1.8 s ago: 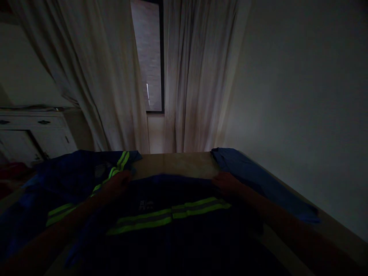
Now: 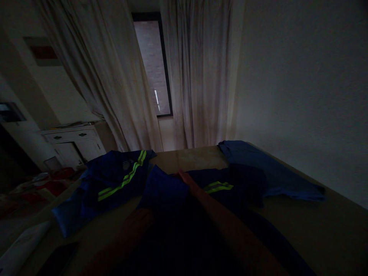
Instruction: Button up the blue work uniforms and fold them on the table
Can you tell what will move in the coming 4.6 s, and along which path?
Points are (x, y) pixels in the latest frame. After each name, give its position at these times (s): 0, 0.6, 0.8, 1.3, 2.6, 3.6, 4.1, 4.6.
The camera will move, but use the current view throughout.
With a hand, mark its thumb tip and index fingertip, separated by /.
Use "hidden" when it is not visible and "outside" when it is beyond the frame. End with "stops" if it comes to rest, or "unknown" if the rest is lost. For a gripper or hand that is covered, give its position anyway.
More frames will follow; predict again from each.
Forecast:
dark blue work shirt with reflective stripes: (190, 225) (189, 224) (190, 223) (196, 216) (196, 229) (193, 227) (191, 228) (189, 227)
left hand: (149, 220)/(154, 218) (136, 205)/(136, 212) (149, 189)/(152, 190) (158, 184)/(157, 176) (166, 188)/(165, 178) (248, 212)/(243, 192) (234, 204)/(225, 193) (220, 192)/(220, 188)
right hand: (173, 175)/(169, 179) (175, 188)/(174, 181) (169, 190)/(166, 183) (148, 238)/(150, 213) (236, 175)/(245, 173) unknown

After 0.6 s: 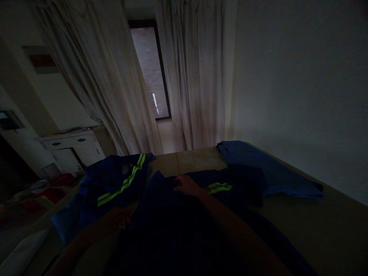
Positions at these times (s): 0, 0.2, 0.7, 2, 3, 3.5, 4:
dark blue work shirt with reflective stripes: (190, 227) (191, 226) (197, 219) (198, 231) (194, 230) (192, 231) (190, 230)
left hand: (136, 209)/(136, 216) (148, 192)/(152, 194) (158, 187)/(156, 179) (166, 191)/(165, 181) (249, 213)/(242, 192) (234, 205)/(225, 194) (220, 193)/(220, 189)
right hand: (175, 191)/(174, 184) (169, 193)/(166, 185) (149, 243)/(150, 217) (235, 176)/(244, 173) unknown

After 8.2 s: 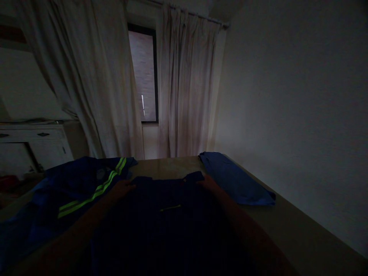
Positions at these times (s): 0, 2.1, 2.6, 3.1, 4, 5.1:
dark blue work shirt with reflective stripes: (168, 226) (157, 201) (158, 207) (167, 250) (178, 241) (258, 196)
left hand: (137, 184)/(134, 189) (101, 167)/(96, 165) (95, 241)/(95, 232) unknown
right hand: (196, 180)/(198, 179) (219, 169)/(222, 164) (224, 212)/(221, 204) (225, 217)/(225, 211) (223, 201)/(216, 189) (230, 145)/(224, 146)

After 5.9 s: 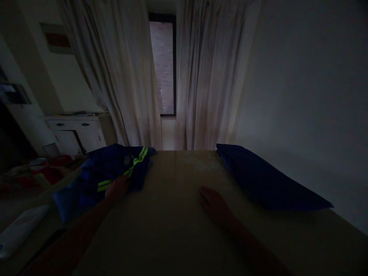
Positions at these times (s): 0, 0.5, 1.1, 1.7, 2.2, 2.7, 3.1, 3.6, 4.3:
dark blue work shirt with reflective stripes: (115, 170) (120, 170) (186, 250) outside hidden hidden hidden outside (193, 262)
left hand: (129, 181)/(130, 179) (127, 167)/(128, 169) (179, 247)/(184, 221) (146, 248)/(150, 237) (111, 244)/(114, 240) (143, 200)/(148, 192) (151, 200)/(150, 200) (138, 172)/(137, 170) (146, 182)/(145, 181)
right hand: (201, 200)/(199, 190) (201, 201)/(198, 191) (204, 199)/(199, 189) (212, 192)/(210, 179) (240, 180)/(235, 177) (220, 187)/(223, 196) (215, 192)/(218, 199) (213, 205)/(216, 205) (216, 221)/(214, 215)

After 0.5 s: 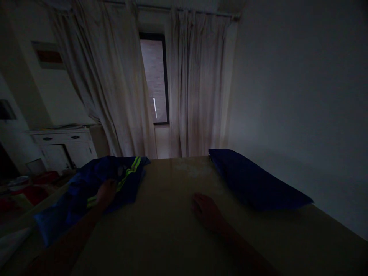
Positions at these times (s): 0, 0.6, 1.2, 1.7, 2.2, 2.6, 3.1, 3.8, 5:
dark blue work shirt with reflective stripes: (108, 182) (162, 216) (167, 232) (174, 246) (175, 235) (178, 240) (168, 240) (171, 241) (168, 234)
left hand: (119, 179)/(120, 181) (171, 258)/(177, 230) (138, 265)/(142, 252) (99, 266)/(103, 260) (135, 212)/(140, 204) (143, 211)/(142, 212) (130, 183)/(129, 181) (138, 193)/(137, 193) unknown
right hand: (194, 208)/(191, 198) (197, 206)/(192, 196) (204, 197)/(202, 185) (230, 184)/(226, 181) (212, 192)/(215, 201) (207, 197)/(211, 204) (207, 211)/(210, 211) (210, 228)/(209, 222) (236, 241)/(234, 225)

